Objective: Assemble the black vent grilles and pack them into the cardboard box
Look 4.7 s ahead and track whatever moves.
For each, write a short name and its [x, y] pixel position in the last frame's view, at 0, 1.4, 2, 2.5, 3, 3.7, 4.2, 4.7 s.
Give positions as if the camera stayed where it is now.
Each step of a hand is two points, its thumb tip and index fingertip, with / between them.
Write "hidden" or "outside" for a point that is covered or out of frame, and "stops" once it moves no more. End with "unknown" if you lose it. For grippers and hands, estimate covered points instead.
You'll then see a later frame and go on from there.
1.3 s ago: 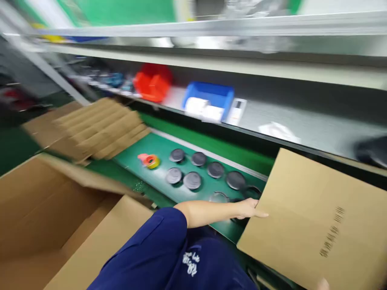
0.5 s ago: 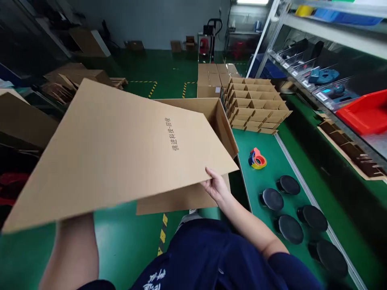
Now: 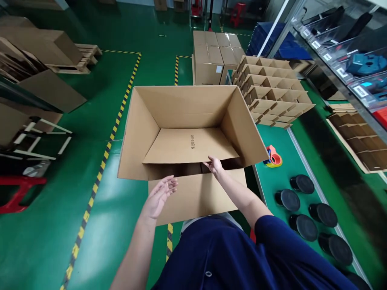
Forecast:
large open cardboard box: [191, 145] [189, 127] [187, 134] [197, 137] stops
cardboard divider grid: [271, 85] [271, 85] [273, 82] [271, 83] [264, 26] [148, 148] [183, 145] [190, 155]
left hand: [168, 183]/[172, 178] [196, 179]/[192, 173] [200, 181]/[201, 175] unknown

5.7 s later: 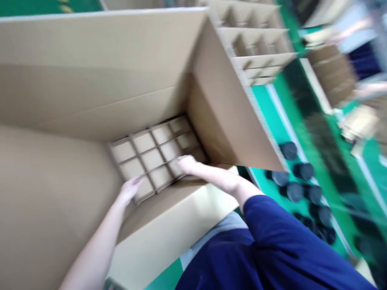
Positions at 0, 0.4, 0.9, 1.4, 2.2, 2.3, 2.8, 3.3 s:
cardboard divider grid: [157, 157] [177, 159] stops
round black vent grille: [288, 151] [288, 151] [287, 146] outside [301, 167] [294, 164] [287, 166] [291, 168]
round black vent grille: [279, 176] [279, 176] [276, 172] [272, 187] [276, 206] [271, 207] [264, 215] [241, 224]
left hand: [147, 179]/[144, 178] [208, 181]/[205, 176] [279, 187]/[287, 167] [277, 199]/[281, 178] [279, 220]/[284, 192] [275, 222]/[277, 194] [268, 226]/[265, 200] [245, 228]/[234, 214]

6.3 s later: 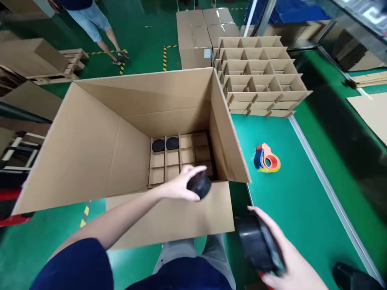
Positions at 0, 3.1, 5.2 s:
round black vent grille: [199, 184] [204, 158] hidden
left hand: [198, 200]/[206, 169] [235, 232]/[240, 194] [263, 225]/[257, 212]

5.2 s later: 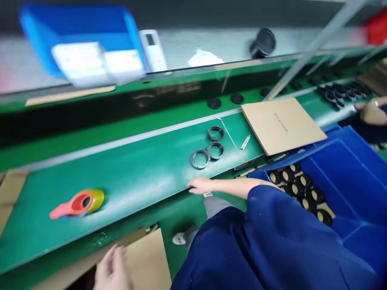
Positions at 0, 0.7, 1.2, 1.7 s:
bunch of black ring housings: hidden hidden [329, 213] [312, 208]
left hand: [125, 245]/[123, 243] [243, 170]/[237, 170] [294, 183]/[290, 181] [282, 183]/[282, 175]
right hand: [188, 192]/[187, 189] [287, 178]/[282, 172] [311, 210]/[315, 212] [294, 202]/[306, 204]

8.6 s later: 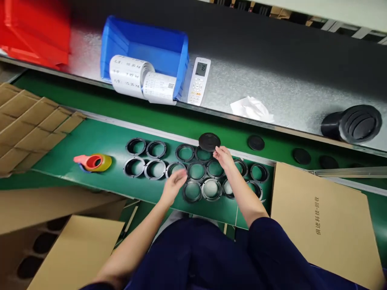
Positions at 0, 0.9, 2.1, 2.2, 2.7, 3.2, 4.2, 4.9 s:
round black louvered cover: [209, 142] [166, 195] [135, 173] [128, 175] stops
round black louvered cover: [256, 143] [256, 143] [256, 143] [256, 143] [256, 143] [245, 137] [178, 184] [177, 185]
left hand: [186, 176]/[186, 170] [136, 196]/[163, 179] [105, 198]/[114, 196] [104, 206]/[112, 203] [118, 199]/[120, 197] [163, 199]/[162, 198] [148, 185]/[171, 170] [144, 190]/[168, 172]
right hand: [215, 145]/[220, 150] [174, 195]/[165, 191] [124, 186]/[128, 165] [115, 182]/[119, 164] [157, 147]/[161, 139] [247, 136]/[245, 138] [180, 195]/[176, 181] [169, 210]/[181, 184]

